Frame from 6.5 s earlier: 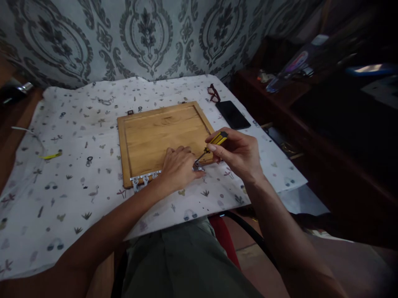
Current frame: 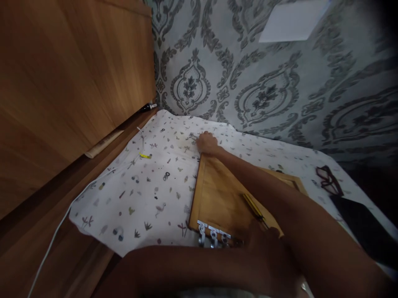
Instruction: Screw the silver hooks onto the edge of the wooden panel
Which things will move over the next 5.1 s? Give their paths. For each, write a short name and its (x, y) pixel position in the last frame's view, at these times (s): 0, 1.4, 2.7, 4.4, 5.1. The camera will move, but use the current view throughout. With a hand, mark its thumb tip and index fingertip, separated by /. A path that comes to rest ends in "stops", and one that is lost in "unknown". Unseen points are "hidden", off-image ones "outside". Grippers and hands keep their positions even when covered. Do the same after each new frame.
right hand: (194, 142)/(197, 137) (184, 189)/(191, 191) (175, 164)/(172, 154) outside outside

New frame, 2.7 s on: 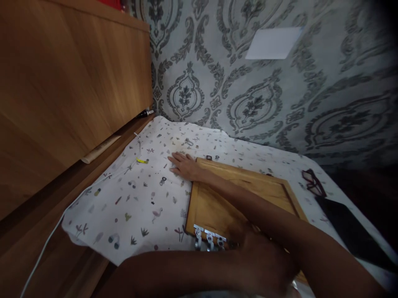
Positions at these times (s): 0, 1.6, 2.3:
left hand: outside/(292, 267) (294, 297)/(275, 261) (293, 295)/(272, 259)
right hand: (171, 169)/(169, 159) outside outside

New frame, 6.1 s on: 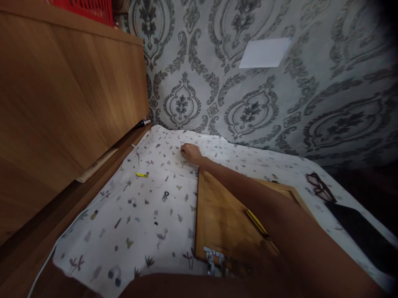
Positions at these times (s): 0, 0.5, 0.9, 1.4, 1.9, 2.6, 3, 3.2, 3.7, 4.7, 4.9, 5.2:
small metal screw: hidden (207, 160) (320, 241) outside outside outside hidden hidden hidden hidden hidden hidden
right hand: (178, 153)/(180, 149) (202, 155)/(207, 158) (327, 241)/(317, 237) outside outside outside outside outside outside outside outside outside

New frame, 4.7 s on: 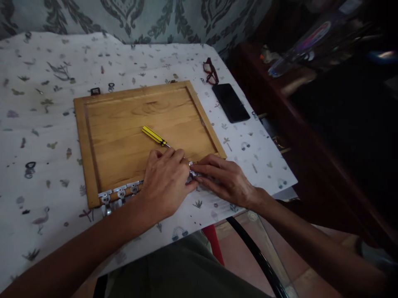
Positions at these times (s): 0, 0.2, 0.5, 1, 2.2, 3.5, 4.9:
yellow and black screwdriver: (157, 138) (157, 138) (157, 138) (157, 138) (157, 138) (156, 138) (228, 137)
right hand: (198, 176)/(188, 169) (199, 178)/(191, 171) (198, 180)/(189, 170) (197, 180)/(188, 172) (195, 177)/(190, 171) (161, 137)/(163, 132) (237, 135)/(215, 130)

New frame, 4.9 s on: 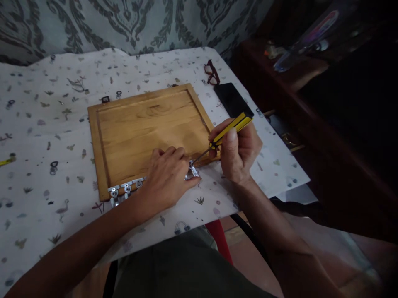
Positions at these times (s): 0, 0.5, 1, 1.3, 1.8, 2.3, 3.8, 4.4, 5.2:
yellow and black screwdriver: (225, 135) (222, 135) (215, 144) (214, 152) (213, 152) (213, 159) (219, 167) (209, 171) (208, 168)
right hand: (228, 131)/(211, 129) (223, 134)/(206, 127) (201, 147)/(208, 143) (210, 153)/(200, 149) (200, 157)/(209, 158) (215, 162)/(200, 146) (238, 161)/(217, 152) (213, 171)/(203, 157) (197, 171)/(206, 158)

